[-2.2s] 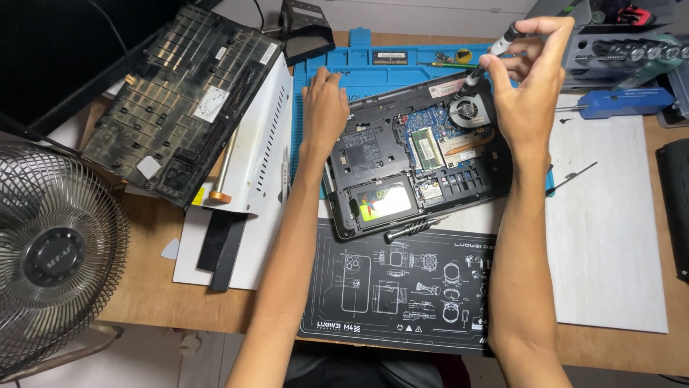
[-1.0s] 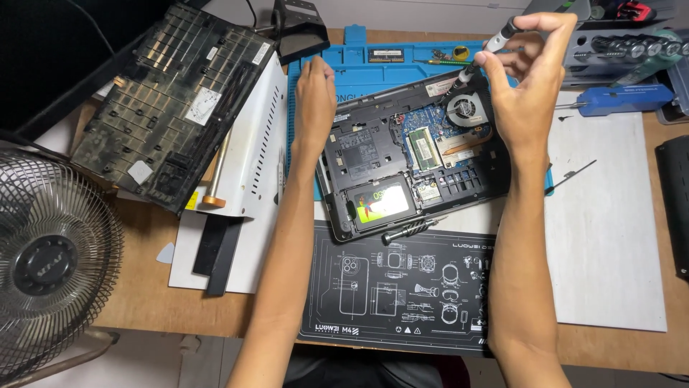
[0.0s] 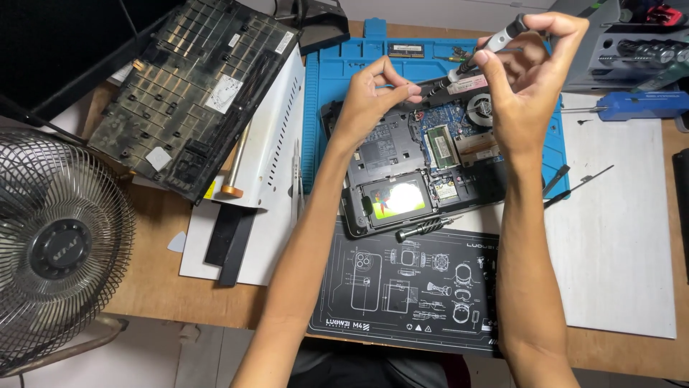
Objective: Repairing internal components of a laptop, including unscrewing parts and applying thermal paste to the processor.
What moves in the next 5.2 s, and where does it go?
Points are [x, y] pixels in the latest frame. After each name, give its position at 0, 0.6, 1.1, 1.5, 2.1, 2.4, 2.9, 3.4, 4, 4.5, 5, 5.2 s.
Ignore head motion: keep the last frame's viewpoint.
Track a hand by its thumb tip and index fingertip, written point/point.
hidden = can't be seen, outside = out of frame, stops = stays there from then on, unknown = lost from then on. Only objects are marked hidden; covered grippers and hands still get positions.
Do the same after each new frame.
gray and black precision screwdriver: [475, 61] [486, 53] [490, 52] [488, 53] [488, 53] [490, 53] [498, 53] [501, 51] [503, 51] [505, 58] [564, 131] [564, 138]
left hand: [420, 88]/[400, 91] [425, 95]/[435, 79] [425, 95]/[441, 74] [425, 97]/[440, 78] [426, 97]/[438, 76] [427, 99]/[439, 78] [430, 96]/[443, 78] [433, 99]/[446, 77] [436, 103]/[448, 81] [441, 114]/[454, 89] [491, 163]/[512, 141] [492, 158]/[509, 147]
right hand: [482, 50]/[531, 30] [493, 44]/[548, 27] [500, 42]/[556, 26] [500, 43]/[553, 25] [500, 43]/[553, 26] [502, 43]/[556, 25] [514, 42]/[568, 23] [518, 38]/[570, 21] [517, 38]/[573, 18] [528, 36]/[577, 23] [577, 129]/[597, 104] [570, 142]/[588, 124]

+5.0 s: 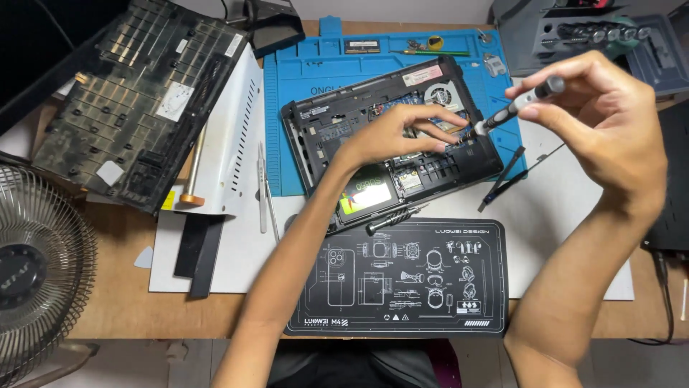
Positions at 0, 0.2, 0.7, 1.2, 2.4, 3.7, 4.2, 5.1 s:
gray and black precision screwdriver: [506, 113] [508, 120] [490, 122] [483, 123] [490, 123] stops
left hand: [447, 150]/[465, 127] [449, 145]/[465, 133] [455, 139]/[471, 129] [457, 136]/[471, 128] [466, 135]/[490, 114] [489, 153]/[486, 126] [485, 151]/[494, 124] [473, 141]/[495, 128]
right hand: [518, 111]/[533, 86] [513, 123]/[528, 105] [492, 125]/[503, 109] [484, 126]/[492, 111] [497, 114]/[507, 108] [489, 124]/[503, 122] [492, 119]/[510, 119] [492, 121]/[511, 121]

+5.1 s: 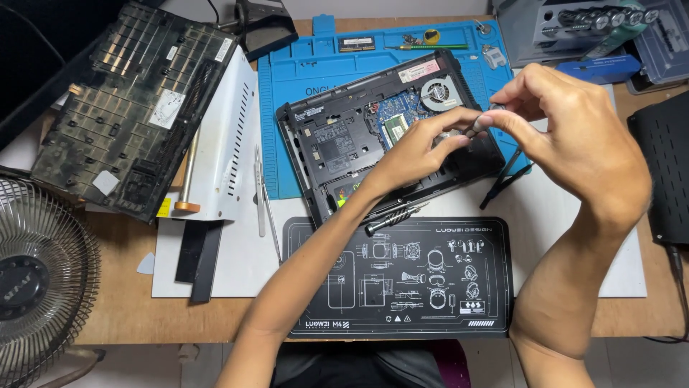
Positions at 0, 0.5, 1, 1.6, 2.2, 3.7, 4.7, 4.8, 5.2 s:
gray and black precision screwdriver: [481, 123] [478, 122] [478, 123] [476, 124] [479, 123] [371, 60] [253, 73] stops
left hand: [468, 137]/[490, 123] [478, 149]/[478, 115] [465, 137]/[475, 134] [467, 140]/[481, 122] [465, 139]/[471, 132] [382, 76]/[384, 69] [262, 80]/[258, 64] [264, 77]/[265, 64] [271, 76]/[258, 74]
right hand: [484, 116]/[504, 115] [484, 116]/[504, 115] [483, 116]/[502, 115] [480, 116]/[500, 117] [482, 117]/[501, 117] [471, 109]/[499, 82] [458, 114]/[483, 96] stops

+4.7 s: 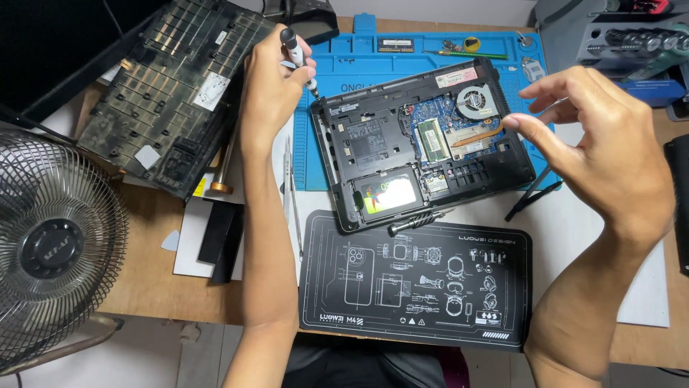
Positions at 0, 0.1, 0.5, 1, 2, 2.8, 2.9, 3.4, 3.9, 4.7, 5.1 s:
gray and black precision screwdriver: [300, 65] [301, 65] [304, 65] [306, 66] [309, 62] [309, 61] [310, 60] [312, 61] [307, 65] [306, 65] [315, 64]
left hand: [308, 72]/[307, 57] [310, 70]/[313, 57] [316, 69]/[305, 66] [311, 70]/[315, 63] [316, 68]/[323, 66] [312, 78]/[329, 61] [315, 72]/[326, 58] [335, 71]/[314, 70] [332, 66]/[303, 69] [323, 74]/[308, 70] [315, 78]/[323, 68]
right hand: [506, 123]/[534, 107] [507, 123]/[536, 107] [510, 122]/[536, 106] [510, 122]/[535, 107] [504, 126]/[526, 111] [506, 127]/[530, 112] [506, 127]/[530, 113] [407, 156]/[421, 138] [312, 87]/[294, 30] [328, 76]/[302, 37] [337, 74]/[314, 31]

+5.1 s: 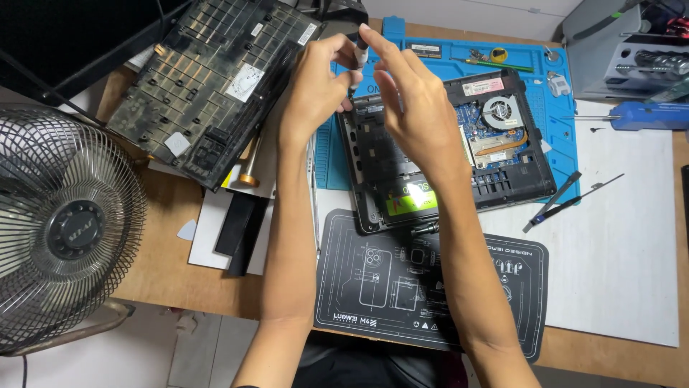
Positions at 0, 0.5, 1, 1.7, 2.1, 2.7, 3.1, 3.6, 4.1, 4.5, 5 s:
gray and black precision screwdriver: [358, 63] [358, 62] [357, 61] [359, 62] [355, 61] [357, 61] [358, 62] [355, 62] [358, 62] [357, 59] [384, 52]
left hand: [354, 77]/[363, 67] [361, 70]/[368, 65] [365, 82]/[371, 57] [360, 72]/[368, 67] [374, 72]/[348, 67] [370, 79]/[352, 77] [355, 79]/[370, 63] [377, 76]/[345, 72] [353, 79]/[366, 72] [356, 79]/[360, 75] [388, 75]/[392, 65]
right hand: [381, 74]/[366, 29] [379, 78]/[364, 32] [380, 78]/[364, 30] [382, 78]/[366, 29] [377, 80]/[363, 32] [380, 76]/[365, 31] [382, 78]/[365, 31] [377, 78]/[363, 32] [380, 80]/[364, 31] [377, 76]/[365, 27] [388, 66]/[400, 11]

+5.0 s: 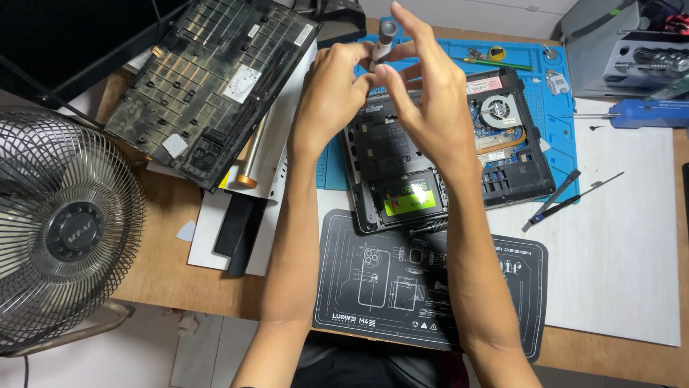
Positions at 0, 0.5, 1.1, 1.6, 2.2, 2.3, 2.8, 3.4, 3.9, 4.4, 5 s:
gray and black precision screwdriver: [380, 52] [419, 51] [438, 43] [437, 42] [445, 41] [448, 41] [447, 40] [457, 40] [460, 46] [567, 84] [581, 183]
left hand: [384, 74]/[388, 64] [399, 104]/[397, 68] [399, 94]/[391, 97] [400, 93]/[392, 94] [401, 90]/[399, 97] [403, 91]/[400, 98] [406, 94]/[397, 97] [417, 90]/[406, 95] [426, 89]/[415, 97] [452, 105]/[441, 91] [462, 114]/[456, 101]
right hand: [383, 65]/[394, 10] [417, 43]/[424, 43] [452, 24]/[460, 25] [452, 28]/[455, 27] [472, 26]/[472, 21] [476, 24]/[476, 19] [470, 24]/[470, 21] [484, 16]/[499, 17] [475, 22]/outside [566, 84]/[614, 52] [580, 187]/[627, 178]

